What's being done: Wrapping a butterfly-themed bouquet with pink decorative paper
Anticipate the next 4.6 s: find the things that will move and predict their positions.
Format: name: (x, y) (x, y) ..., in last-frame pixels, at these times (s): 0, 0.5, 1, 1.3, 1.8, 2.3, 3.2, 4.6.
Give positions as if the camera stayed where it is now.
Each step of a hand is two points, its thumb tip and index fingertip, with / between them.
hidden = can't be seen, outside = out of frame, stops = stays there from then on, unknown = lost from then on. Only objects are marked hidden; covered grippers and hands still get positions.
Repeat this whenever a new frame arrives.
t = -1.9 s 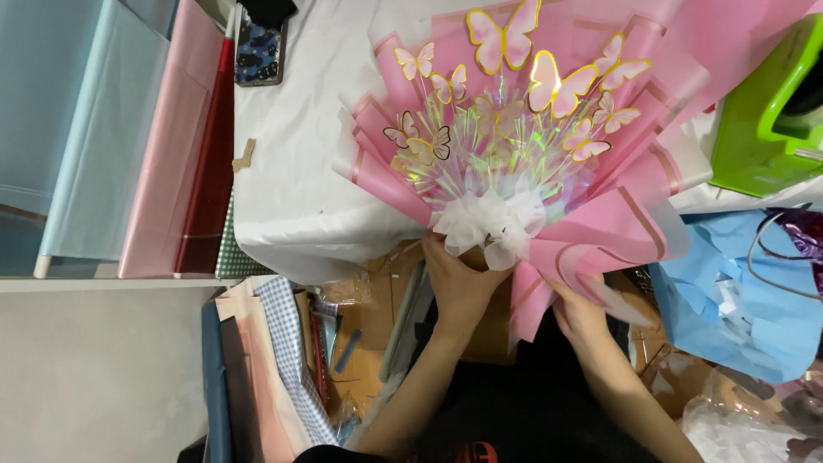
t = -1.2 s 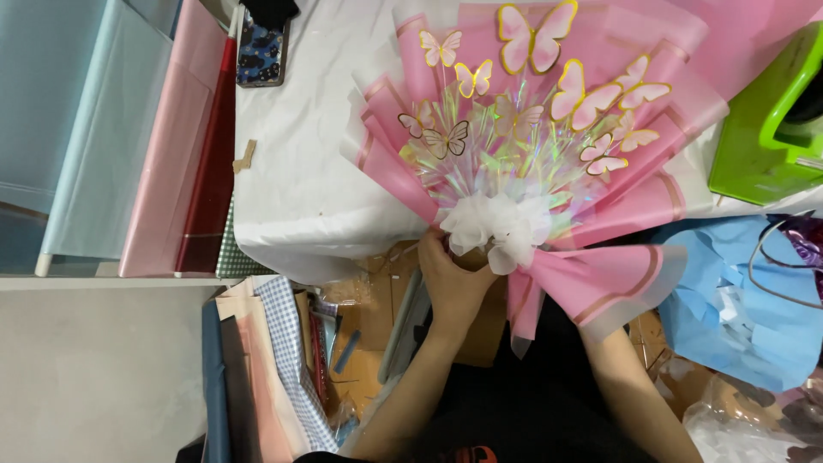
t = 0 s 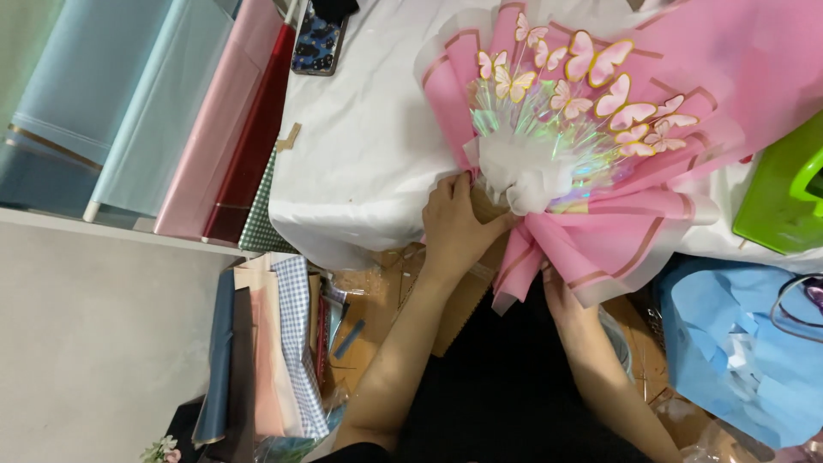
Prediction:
butterfly bouquet with pink wrap and cardboard base: (540, 139) (540, 136) (533, 137) (528, 131) (524, 122) (521, 126) (522, 127) (528, 128)
pleated pink wrapping sheet with gold trim: (592, 242) (597, 225) (594, 220) (592, 210) (589, 215) (582, 212) (586, 212) (590, 197)
left hand: (523, 214)/(471, 175) (536, 221)/(522, 214) (537, 230)/(525, 229) (529, 223)/(525, 204) (525, 217)/(523, 201) (519, 215)/(521, 204) (541, 233)/(523, 202) (531, 230)/(525, 211)
right hand: (558, 241)/(568, 231) (561, 245)/(565, 237) (542, 241)/(546, 242) (560, 232)/(563, 228) (547, 240)/(546, 245) (595, 276)/(642, 273) (555, 272)/(566, 256) (545, 213)/(545, 227)

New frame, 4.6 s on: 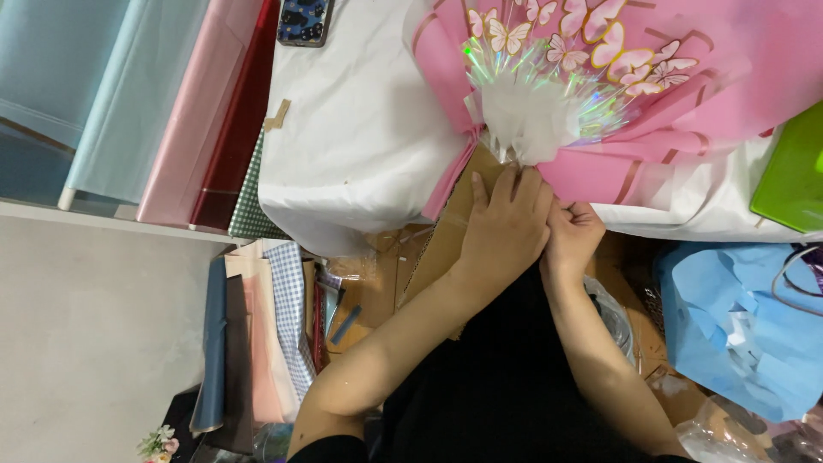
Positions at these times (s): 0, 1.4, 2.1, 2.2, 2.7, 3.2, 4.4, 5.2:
butterfly bouquet with pink wrap and cardboard base: (540, 100) (543, 88) (544, 89) (543, 87) (540, 82) stops
left hand: (542, 211)/(536, 191) (539, 179)/(536, 173) (538, 173)/(537, 172) (534, 175)/(537, 171) (524, 178)/(529, 172) stops
right hand: (551, 193)/(552, 208) (537, 194)/(553, 215) (593, 229)/(598, 251) (667, 226)/(661, 223) (641, 206)/(648, 204) (671, 194)/(679, 184) (597, 200)/(598, 195) (675, 125)/(683, 129)

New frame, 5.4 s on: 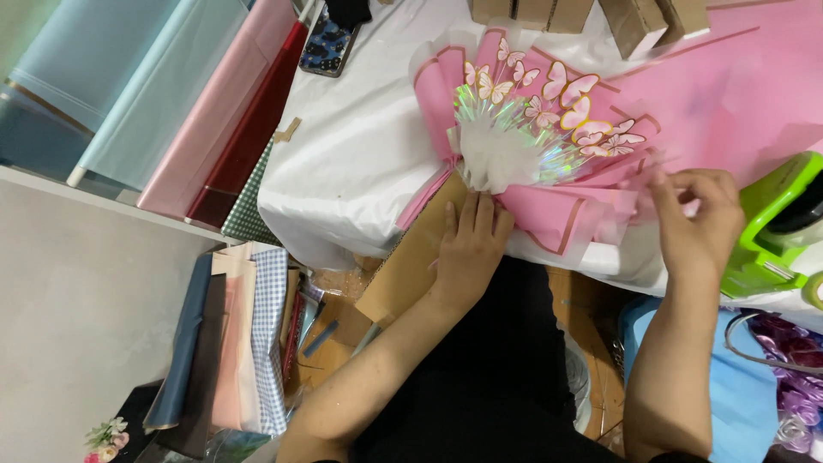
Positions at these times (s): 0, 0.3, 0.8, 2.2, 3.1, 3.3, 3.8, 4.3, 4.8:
right hand: (658, 173)/(665, 182) (569, 257)/(595, 239) (521, 250)/(510, 246) (517, 227)/(513, 240) (629, 192)/(626, 209) (680, 238)/(657, 246) (512, 246)/(507, 225) (497, 246)/(504, 223) (465, 250)/(504, 224)

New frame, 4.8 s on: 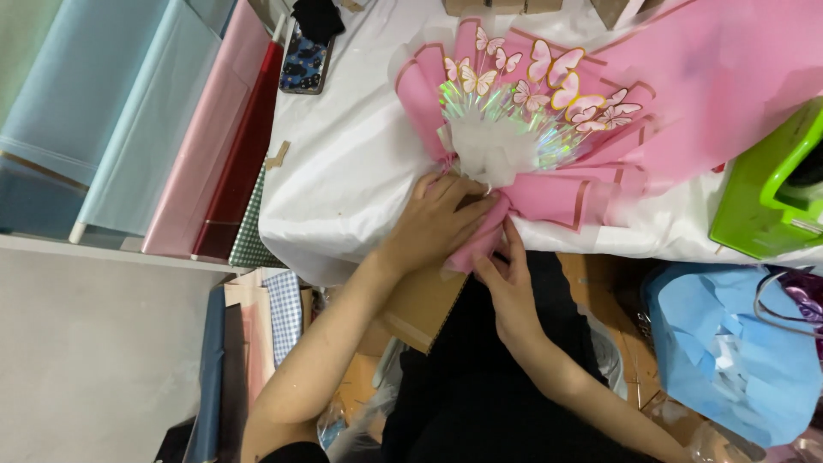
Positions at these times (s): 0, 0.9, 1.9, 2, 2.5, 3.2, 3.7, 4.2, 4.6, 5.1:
butterfly bouquet with pink wrap and cardboard base: (504, 134) (495, 191) (487, 193) (481, 181) (465, 155) stops
pleated pink wrapping sheet with gold trim: (558, 197) (565, 271) (528, 270) (522, 257) (497, 240) (511, 229) (509, 231) (509, 235) (501, 237) (500, 236)
left hand: (486, 213)/(495, 200) (488, 304)/(495, 279) (462, 268)/(461, 257) (455, 252)/(452, 241) (434, 220)/(434, 216) (432, 224)/(436, 216) (438, 223)/(439, 215) (435, 223)/(438, 218) (430, 223)/(436, 219) (427, 223)/(435, 218)
right hand: (471, 250)/(507, 216) (491, 319)/(522, 263) (450, 333)/(478, 267) (445, 324)/(473, 258) (511, 306)/(534, 280) (524, 257)/(515, 250) (515, 263)/(520, 287) (539, 271)/(538, 266) (566, 243)/(578, 227) (600, 261)/(599, 277)

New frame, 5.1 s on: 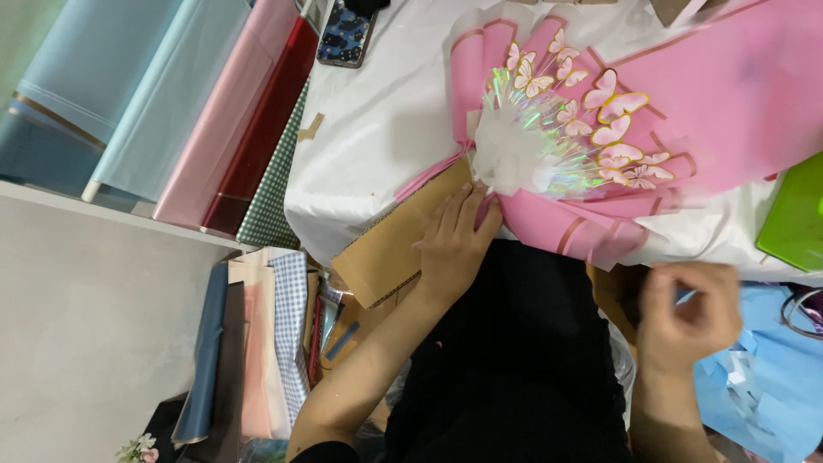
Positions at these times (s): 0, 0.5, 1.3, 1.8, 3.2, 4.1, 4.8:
pleated pink wrapping sheet with gold trim: (561, 226) (561, 225) (561, 223) (565, 216) (567, 224) (564, 213) (564, 209)
left hand: (481, 207)/(492, 202) (492, 206)/(495, 201) (494, 211)/(495, 201) (500, 211)/(496, 206) (493, 211)/(495, 220) (495, 202)/(498, 206) (498, 203)/(499, 205)
right hand: (668, 260)/(666, 276) (521, 299)/(524, 289) (501, 223)/(499, 233) (505, 215)/(506, 229) (509, 214)/(515, 221) (509, 212)/(512, 211) (507, 206)/(507, 223)

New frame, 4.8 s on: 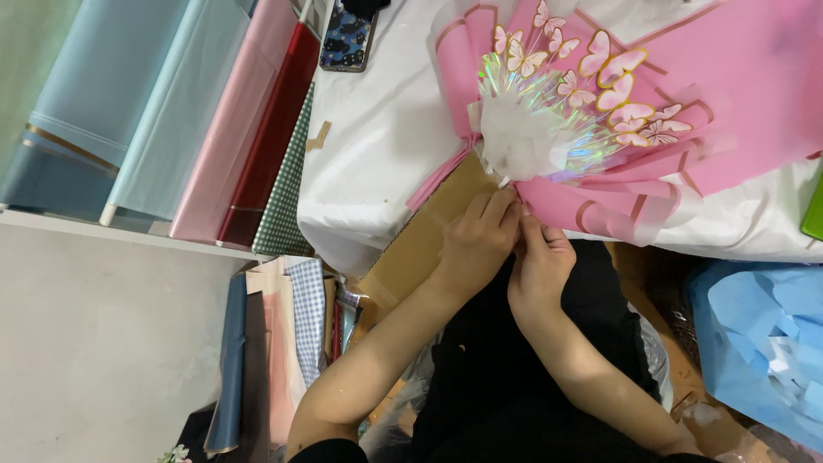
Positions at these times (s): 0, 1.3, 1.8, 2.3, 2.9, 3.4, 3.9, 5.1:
pleated pink wrapping sheet with gold trim: (584, 206) (583, 217) (583, 206) (576, 189) (576, 198) (581, 197) stops
right hand: (522, 205)/(522, 222) (562, 257)/(539, 267) (542, 257)/(576, 239) (611, 174)/(615, 194) (530, 262)/(522, 251) (520, 227)/(520, 210) (512, 250)/(521, 212) (522, 212)/(537, 207)

